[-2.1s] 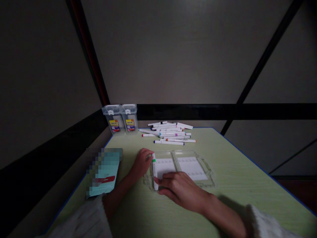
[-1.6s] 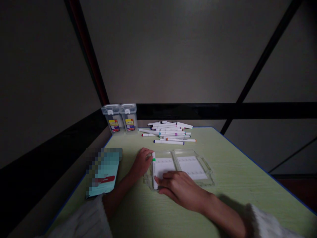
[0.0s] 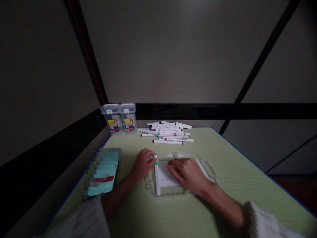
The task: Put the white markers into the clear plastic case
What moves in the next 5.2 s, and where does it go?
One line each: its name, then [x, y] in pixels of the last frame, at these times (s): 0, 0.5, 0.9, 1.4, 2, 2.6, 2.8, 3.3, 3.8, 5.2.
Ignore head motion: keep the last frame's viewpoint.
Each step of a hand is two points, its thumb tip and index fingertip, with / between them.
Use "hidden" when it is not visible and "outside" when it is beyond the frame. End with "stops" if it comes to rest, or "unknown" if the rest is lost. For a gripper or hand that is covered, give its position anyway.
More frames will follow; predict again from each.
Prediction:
left hand: [155, 159]/[157, 157] [154, 159]/[156, 157] [155, 159]/[156, 157] [155, 159]/[153, 151] [154, 157]/[149, 146] [152, 155]/[150, 144] [151, 152]/[147, 141] [149, 149]/[152, 145] [148, 148]/[150, 145] [151, 151]/[152, 148]
right hand: [169, 166]/[171, 171] [190, 147]/[186, 145] [182, 148]/[179, 142] [180, 149]/[178, 144] [179, 150]/[176, 145] [182, 145]/[180, 137] [184, 142]/[182, 135] [185, 140]/[184, 136] [186, 140]/[186, 137] [187, 140]/[188, 140]

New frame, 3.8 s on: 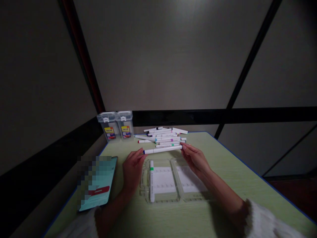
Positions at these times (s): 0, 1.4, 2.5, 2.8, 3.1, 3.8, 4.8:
white marker with dark blue ends: [163, 149] [165, 152] [164, 153] [166, 154] [167, 156] [164, 156] [163, 154]
left hand: [145, 155]/[147, 152] [148, 158]/[148, 156] [149, 159]/[147, 158] [150, 160]/[148, 158] [151, 160]/[152, 161] [146, 155]/[147, 163] [145, 154]/[145, 161]
right hand: [182, 147]/[182, 143] [183, 147]/[184, 146] [182, 147]/[183, 147] [183, 146]/[184, 147] [184, 145]/[185, 149] [182, 147]/[180, 152] [179, 148]/[181, 155]

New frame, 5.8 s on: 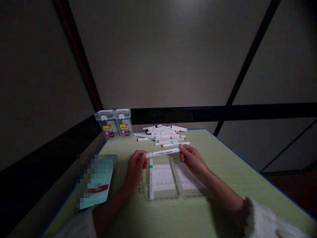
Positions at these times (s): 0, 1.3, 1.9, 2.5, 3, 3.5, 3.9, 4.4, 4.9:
left hand: [146, 154]/[148, 156] [143, 152]/[143, 163] [142, 151]/[141, 164] [148, 155]/[147, 159] [148, 156]/[148, 159] [146, 154]/[145, 163] [142, 152]/[143, 166] [142, 152]/[144, 164] [145, 154]/[148, 157]
right hand: [179, 145]/[182, 153] [178, 146]/[179, 151] [177, 147]/[176, 148] [179, 145]/[178, 147] [179, 145]/[178, 149] [179, 146]/[178, 150] [180, 144]/[180, 150] [179, 145]/[181, 151] [180, 144]/[183, 151]

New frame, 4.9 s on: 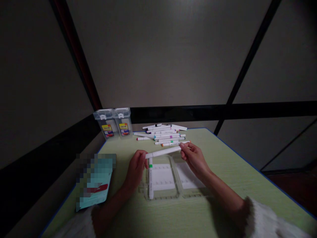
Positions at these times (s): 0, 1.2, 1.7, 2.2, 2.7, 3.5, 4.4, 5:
white marker with dark blue ends: [163, 152] [164, 153] [165, 153] [163, 155] [163, 154] [164, 155] [165, 157] [165, 158]
left hand: [145, 154]/[148, 157] [151, 158]/[151, 157] [150, 157]/[150, 165] [145, 154]/[145, 167] [147, 155]/[146, 159] [151, 159]/[150, 159] [151, 159]/[148, 170] [150, 157]/[148, 174]

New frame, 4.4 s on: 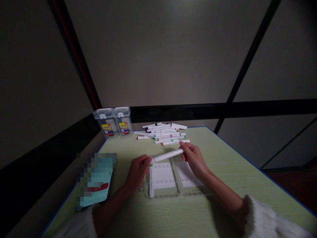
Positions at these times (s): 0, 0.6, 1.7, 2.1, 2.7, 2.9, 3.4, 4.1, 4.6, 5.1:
left hand: [151, 158]/[148, 169] [150, 156]/[148, 173] [147, 154]/[146, 169] [146, 153]/[147, 156] [150, 157]/[150, 156] [150, 158]/[150, 157] [150, 156]/[148, 165] [150, 157]/[147, 172] stops

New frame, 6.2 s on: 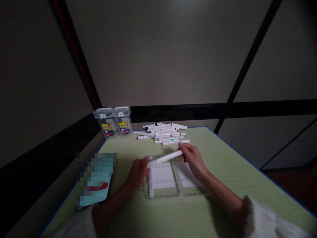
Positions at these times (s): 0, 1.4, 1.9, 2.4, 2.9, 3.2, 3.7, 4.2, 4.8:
left hand: [149, 156]/[146, 174] [152, 159]/[150, 157] [153, 161]/[151, 160] [153, 159]/[151, 161] [152, 158]/[151, 162] [151, 157]/[150, 164] [151, 158]/[149, 165] [151, 157]/[148, 169] [150, 156]/[147, 169]

